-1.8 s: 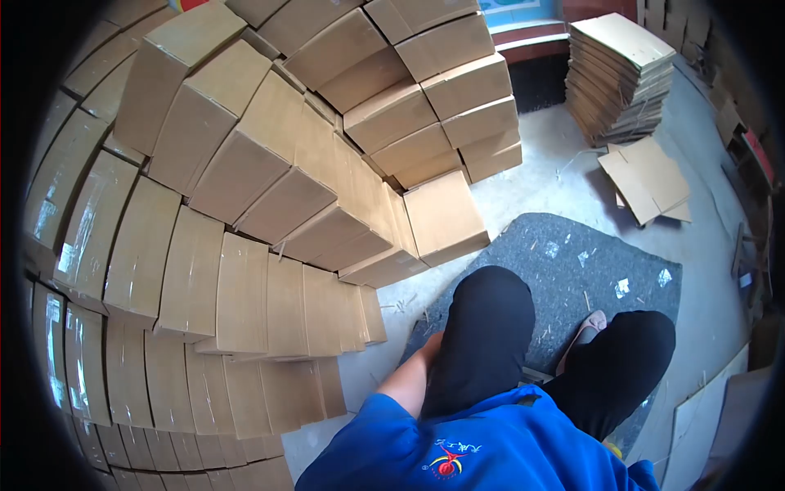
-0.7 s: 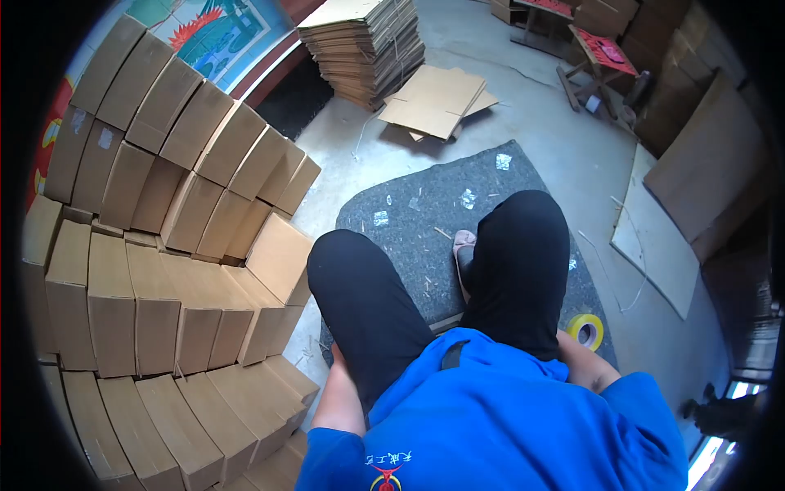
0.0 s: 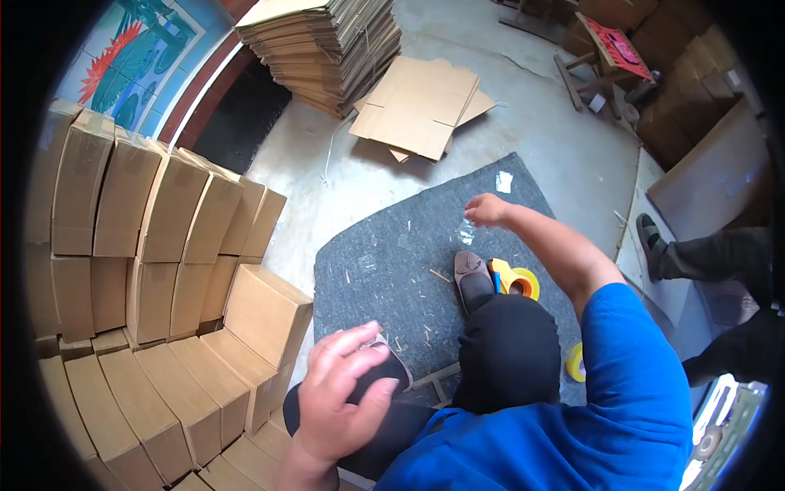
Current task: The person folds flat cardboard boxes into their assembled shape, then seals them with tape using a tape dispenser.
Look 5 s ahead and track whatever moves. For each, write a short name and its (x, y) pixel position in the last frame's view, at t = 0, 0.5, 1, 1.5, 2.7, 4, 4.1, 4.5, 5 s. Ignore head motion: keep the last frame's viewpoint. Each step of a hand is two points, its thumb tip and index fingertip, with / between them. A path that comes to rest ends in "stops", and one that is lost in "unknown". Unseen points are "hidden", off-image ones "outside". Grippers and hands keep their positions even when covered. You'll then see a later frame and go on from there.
brown cardboard box: (416, 106) (409, 106) (416, 106) (414, 117) (393, 261) (403, 267) (398, 271) (396, 291) (404, 281)
bunch of flat cardboard boxes: (416, 109) (407, 107) (413, 105) (408, 114) (385, 260) (364, 356) stops
left hand: (385, 376)/(376, 347) (388, 292)/(391, 255) (378, 271)/(381, 237) (376, 284)/(377, 249) (388, 311)/(377, 299) (434, 316)/(406, 303) (422, 306)/(405, 297) (388, 315)/(385, 322) (362, 263)/(357, 268)
right hand: (465, 214)/(466, 211) (424, 147)/(423, 153) (397, 148)/(399, 161) (419, 156)/(419, 156) (456, 285)/(465, 276) (399, 290)/(419, 278) (391, 290)/(412, 280) (406, 296)/(403, 259) (442, 305)/(448, 279)

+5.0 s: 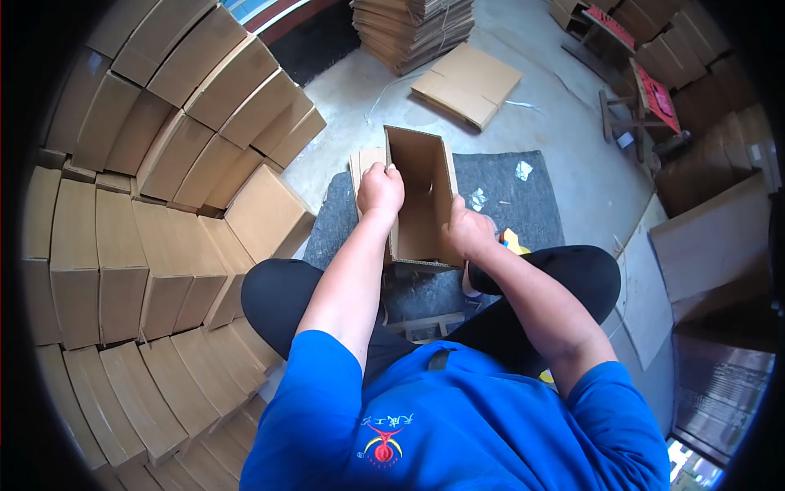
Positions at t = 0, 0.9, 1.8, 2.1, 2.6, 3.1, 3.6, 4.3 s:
left hand: (391, 167)/(384, 174) (421, 180)/(424, 163) (393, 194)/(377, 164) (433, 197)/(404, 178) (432, 196)/(405, 177) (453, 214)/(452, 181) (435, 186)/(434, 175) (434, 196)/(429, 175)
right hand: (449, 224)/(459, 207) (437, 229)/(453, 202) (449, 214)/(460, 192) (457, 215)/(464, 196) (437, 204)/(446, 181) (443, 213)/(449, 175) (432, 204)/(438, 181) (438, 174)/(442, 168)

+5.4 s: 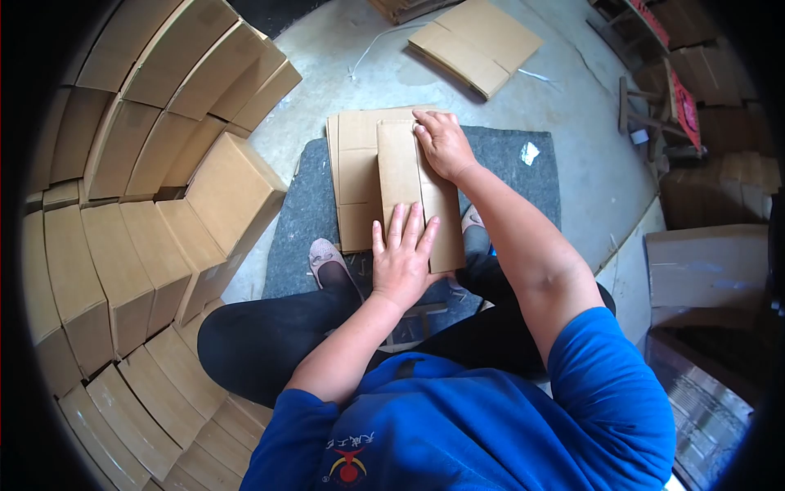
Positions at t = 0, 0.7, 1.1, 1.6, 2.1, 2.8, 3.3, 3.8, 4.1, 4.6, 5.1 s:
brown cardboard box: (420, 194) (417, 191) (413, 198) (414, 204) (417, 206) (426, 213) (426, 202) (411, 182) (414, 178) (413, 183) (407, 189)
left hand: (445, 275)/(436, 219) (449, 274)/(435, 216) (446, 277)/(427, 218) (449, 277)/(428, 222) (448, 273)/(426, 221) (408, 235)/(422, 215) (407, 238)/(414, 220) (403, 222)/(415, 211) (414, 212)/(420, 195) (403, 191)/(399, 131) (402, 168)/(370, 121)
right hand: (418, 127)/(417, 112) (420, 127)/(421, 112) (396, 140)/(403, 125) (385, 143)/(387, 127) (432, 181)/(430, 130) (440, 217)/(438, 148) (440, 216)/(440, 149) (436, 204)/(436, 151) (438, 203)/(436, 152) (441, 204)/(431, 153) (438, 219)/(431, 162)

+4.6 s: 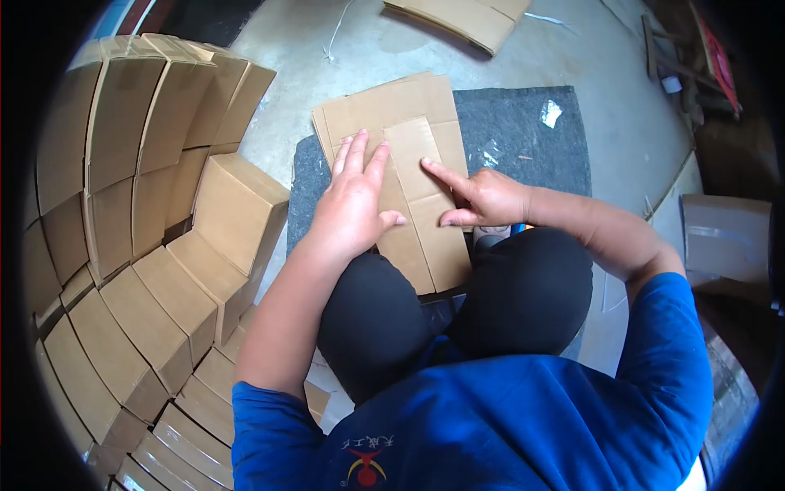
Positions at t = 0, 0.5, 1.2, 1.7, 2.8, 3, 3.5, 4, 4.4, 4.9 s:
brown cardboard box: (407, 206) (403, 210) (405, 207) (410, 198) (399, 204) (399, 204) (399, 204) (399, 204) (399, 204) (392, 210)
blue and orange tape dispenser: (519, 228) (519, 228) (519, 228) (519, 228) (544, 201) (516, 213) (473, 216) (460, 192) (444, 171) (452, 167)
left hand: (397, 216)/(379, 144) (393, 185)/(346, 129) (399, 184)/(354, 134) (401, 180)/(359, 130) (457, 137)/(466, 134) (423, 137)/(481, 166) (411, 160)/(429, 171) (330, 167)/(334, 169) (346, 164)/(344, 169) (357, 133)/(355, 115)
right hand: (444, 225)/(425, 161) (443, 240)/(426, 172) (441, 237)/(430, 171) (547, 170)/(552, 150) (575, 244)/(569, 213) (558, 256)/(562, 218) (517, 230)/(533, 218) (478, 190)/(508, 195) (453, 161)/(497, 168) (460, 159)/(499, 168)

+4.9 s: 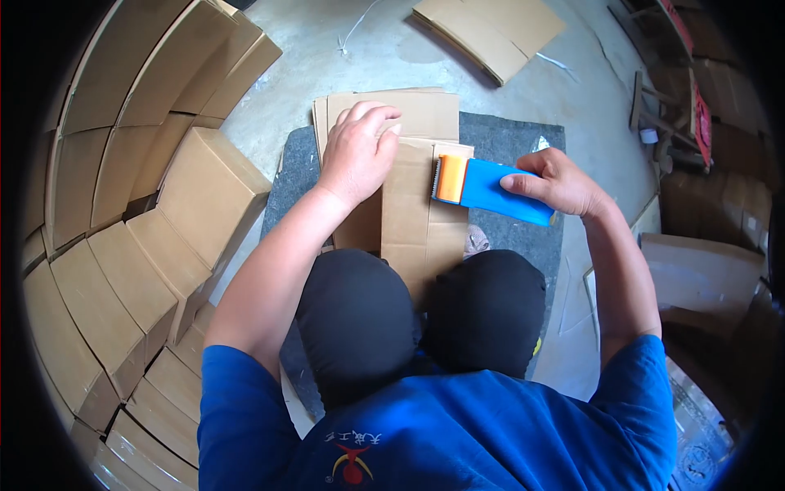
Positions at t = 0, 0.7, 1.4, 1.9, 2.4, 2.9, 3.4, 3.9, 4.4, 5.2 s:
brown cardboard box: (424, 218) (427, 216) (428, 208) (418, 210) (435, 263) (435, 263) (435, 263) (435, 263) (430, 223) (436, 227)
blue and orange tape dispenser: (491, 188) (504, 189) (505, 189) (505, 188) (543, 205) (560, 373) (516, 322) (521, 267) (516, 273) (547, 255)
left hand: (392, 133)/(390, 115) (433, 150)/(425, 145) (433, 149)/(426, 146) (367, 114)/(387, 132) (382, 136)/(374, 134) (484, 459)/(522, 407) (405, 312)/(406, 304) (396, 271)/(394, 271) (396, 272)/(372, 265) unknown
right hand: (502, 182)/(523, 195) (522, 186)/(536, 192) (512, 182)/(526, 186) (467, 179)/(471, 165) (553, 212)/(564, 212) (581, 418)/(596, 365) (525, 350)/(540, 312) (524, 277)/(540, 259) (522, 283)/(535, 266) (550, 261)/(565, 244)

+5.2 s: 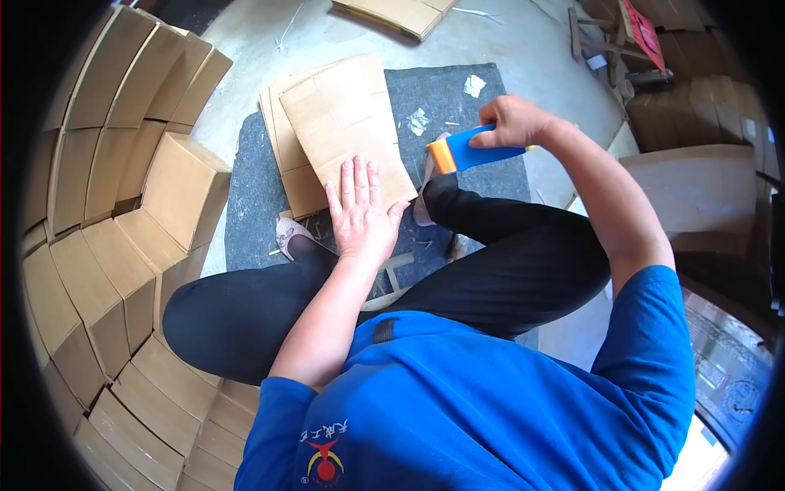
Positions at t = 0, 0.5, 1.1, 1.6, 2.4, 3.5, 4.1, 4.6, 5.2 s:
blue and orange tape dispenser: (476, 149) (458, 175) (404, 236) (470, 163) (386, 204) (333, 152) (319, 156) (318, 154) (306, 158)
right hand: (473, 144)/(492, 133) (424, 188)/(412, 158) (398, 235)/(416, 202) (463, 164)/(476, 148) (388, 209)/(407, 176) (308, 152)/(348, 129) (297, 160)/(337, 132) (294, 152)/(332, 127) (285, 157)/(320, 132)

